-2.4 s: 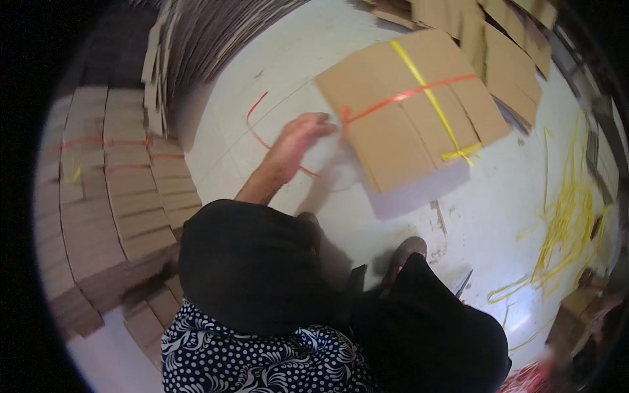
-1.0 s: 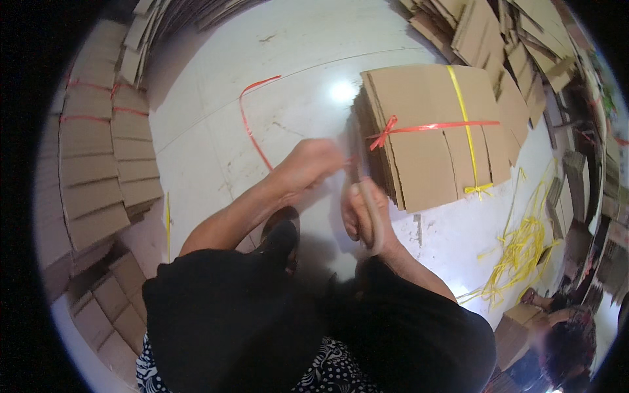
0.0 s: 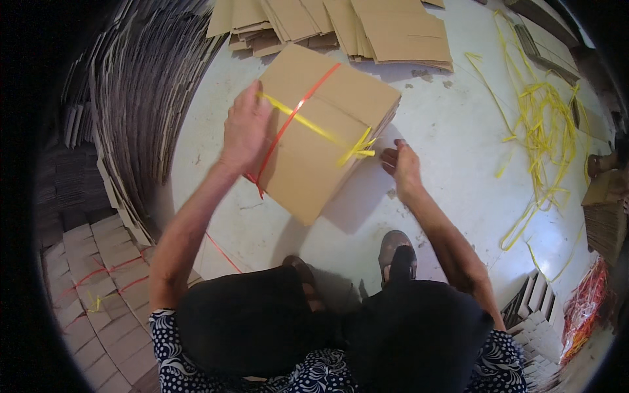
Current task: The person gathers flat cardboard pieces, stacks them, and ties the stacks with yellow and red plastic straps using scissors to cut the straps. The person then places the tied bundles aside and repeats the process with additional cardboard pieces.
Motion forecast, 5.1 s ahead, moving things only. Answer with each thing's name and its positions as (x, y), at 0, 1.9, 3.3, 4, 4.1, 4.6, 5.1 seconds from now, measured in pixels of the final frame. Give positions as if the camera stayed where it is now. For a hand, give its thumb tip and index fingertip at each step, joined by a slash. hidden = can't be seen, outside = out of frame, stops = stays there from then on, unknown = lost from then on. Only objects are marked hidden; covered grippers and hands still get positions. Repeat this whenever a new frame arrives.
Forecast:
strapped cardboard bundle: (319, 133) (324, 142) (284, 159) (201, 246) (196, 254) (192, 201) (192, 201)
red strap piece: (224, 253) (224, 253) (251, 281) (290, 241) (292, 230) (329, 202) (325, 90)
short yellow strap: (234, 313) (234, 313) (269, 312) (283, 284) (285, 277) (316, 197) (340, 100)
left hand: (262, 108)/(250, 81) (234, 184)/(253, 169) (283, 321)/(284, 321) (301, 308)/(299, 306) (298, 302)/(299, 300) (292, 215)/(291, 215) (336, 55)/(336, 61)
right hand: (404, 145)/(394, 145) (342, 121)/(332, 125) (252, 151)/(268, 144) (176, 244)/(191, 217) (172, 249)/(187, 222) (316, 169)/(309, 126) (314, 140)/(309, 146)

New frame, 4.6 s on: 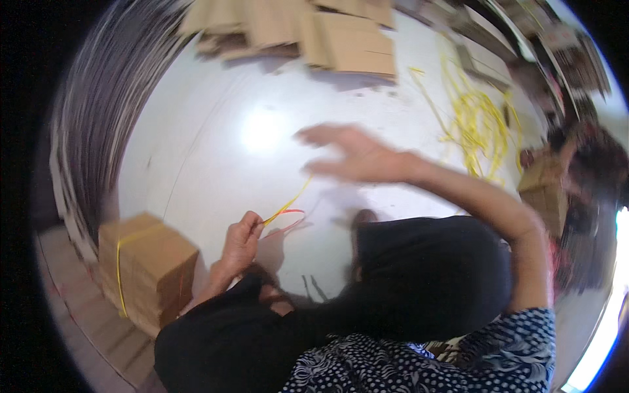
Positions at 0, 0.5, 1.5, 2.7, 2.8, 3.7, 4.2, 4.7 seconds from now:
red strap piece: (292, 211) (327, 97) hidden (429, 93) stops
short yellow strap: (287, 204) (380, 108) hidden hidden hidden hidden hidden hidden
long yellow strap: hidden hidden (465, 161) (421, 152) (408, 152) (321, 27) (184, 86) (219, 72)
left hand: (260, 225)/(258, 226) (350, 67)/(346, 73) (465, 103)/(460, 95) (429, 4)/(429, 9) outside unknown
right hand: (309, 171)/(299, 130) (324, 141)/(315, 146) (428, 225)/(432, 225) (401, 270)/(406, 262) (397, 281)/(401, 273) (449, 253)/(447, 253) (369, 73)/(367, 70) (271, 94)/(267, 92)

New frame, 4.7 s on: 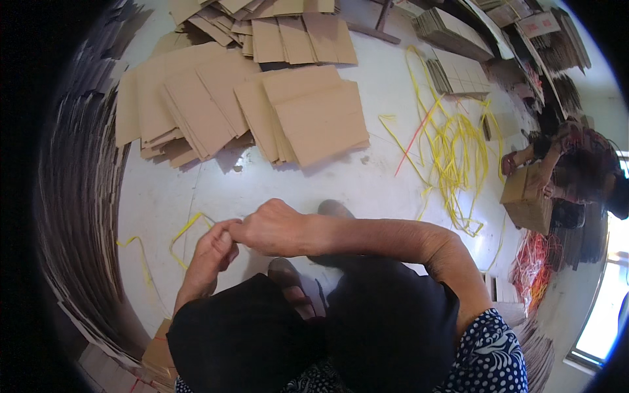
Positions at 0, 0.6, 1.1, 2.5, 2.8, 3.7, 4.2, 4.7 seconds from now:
red strap piece: (417, 135) (424, 124) (403, 127) (358, 109) (339, 93) (340, 100) (248, 113) (62, 295)
short yellow strap: hidden hidden hidden hidden hidden (304, 103) (214, 64) hidden
long yellow strap: (185, 231) (199, 231) (204, 236) (335, 159) (332, 164) (335, 189) (241, 173) (140, 317)
tangle of yellow straps: (458, 157) (458, 157) (458, 157) (441, 149) (446, 143) stops
left hand: (230, 235)/(243, 232) (224, 246)/(226, 252) (231, 241)/(232, 246) (325, 73)/(338, 83) (310, 83)/(319, 91) (328, 138)/(336, 142) (190, 106)/(199, 113) unknown
right hand: (253, 234)/(248, 230) (400, 159)/(408, 158) (375, 179)/(376, 176) (422, 203)/(420, 197) (412, 148)/(414, 146) (349, 174)/(349, 171) (439, 166)/(439, 163) (345, 178)/(342, 172)

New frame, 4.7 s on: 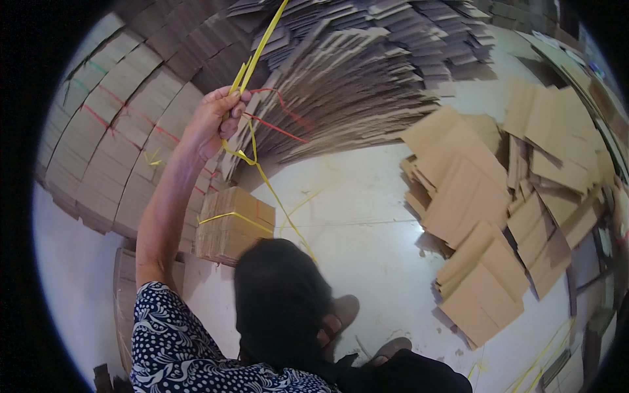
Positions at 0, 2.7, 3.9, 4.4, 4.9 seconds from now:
short yellow strap: (263, 44) (342, 194) (405, 268) (372, 124) (326, 60)
long yellow strap: (280, 201) (349, 252) (343, 278) (335, 225) (335, 225)
left hand: (237, 91)/(246, 94) (230, 301)/(230, 302) (224, 356)/(214, 356) (319, 239)/(308, 222) (331, 231)/(323, 218)
right hand: (438, 345)/(443, 341) (519, 111)/(498, 96) (428, 250)/(429, 250) (347, 85)/(354, 93) (323, 26)/(314, 14)

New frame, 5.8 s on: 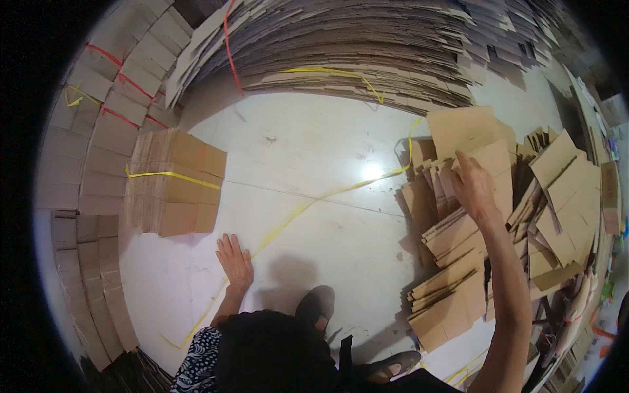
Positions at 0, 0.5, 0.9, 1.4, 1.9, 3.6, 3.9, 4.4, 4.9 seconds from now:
stack of flat cardboard pieces: (447, 303) (447, 303) (447, 303) (441, 301) (442, 295) (452, 318) (460, 313) (455, 250) (431, 269)
small batch of flat cardboard pieces: (466, 226) (466, 226) (466, 226) (466, 226) (466, 226) (466, 226) (466, 230) (456, 204) (423, 209)
left hand: (246, 252)/(232, 235) (226, 274)/(214, 261) (314, 195)/(320, 170) (423, 285)/(416, 260) (418, 289)/(415, 274) (424, 308)/(435, 277) (433, 226)/(433, 201) (446, 224)/(445, 213) (410, 243)/(407, 237)
right hand: (458, 172)/(459, 152) (497, 302)/(503, 286) (459, 355)/(469, 345) (451, 333)/(447, 328) (442, 324)/(447, 319) (443, 343)/(455, 332) (468, 343)/(473, 329) (472, 281)/(470, 268) (442, 299)/(442, 284)

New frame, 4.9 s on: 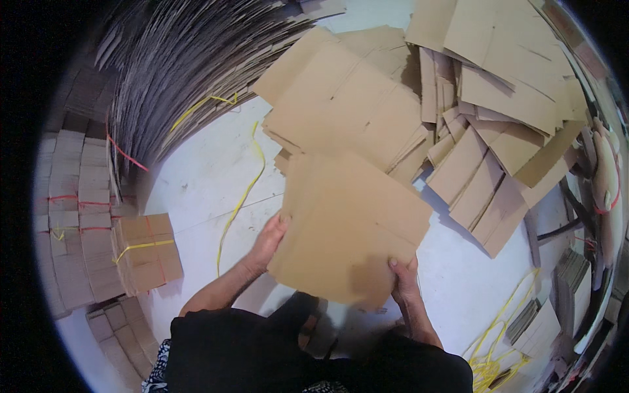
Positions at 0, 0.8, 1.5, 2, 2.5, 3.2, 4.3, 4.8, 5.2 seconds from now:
stack of flat cardboard pieces: (349, 231) (440, 225) (350, 146) (332, 189) (347, 224) (328, 302) (326, 285) (321, 283) (323, 292)
small batch of flat cardboard pieces: (314, 79) (306, 75) (295, 96) (333, 121) hidden hidden hidden hidden hidden
fanned batch of flat cardboard pieces: hidden hidden hidden (353, 146) (353, 146) (353, 146) (353, 146) (338, 168) (284, 167)
left hand: (291, 217)/(302, 210) (308, 41)/(303, 49) (288, 96)/(288, 79) (261, 159)/(276, 157) (236, 186)/(268, 179) (251, 218)/(294, 227) (335, 312)/(337, 293) (336, 321)/(337, 301) (339, 316)/(336, 301)
right hand: (392, 260)/(398, 239) (489, 260)/(490, 234) (387, 172)/(409, 165) (361, 216)/(403, 192) (374, 279)/(400, 254) (451, 314)/(464, 290) (379, 84)/(393, 68) (349, 105)/(362, 93) (310, 159)/(301, 111)

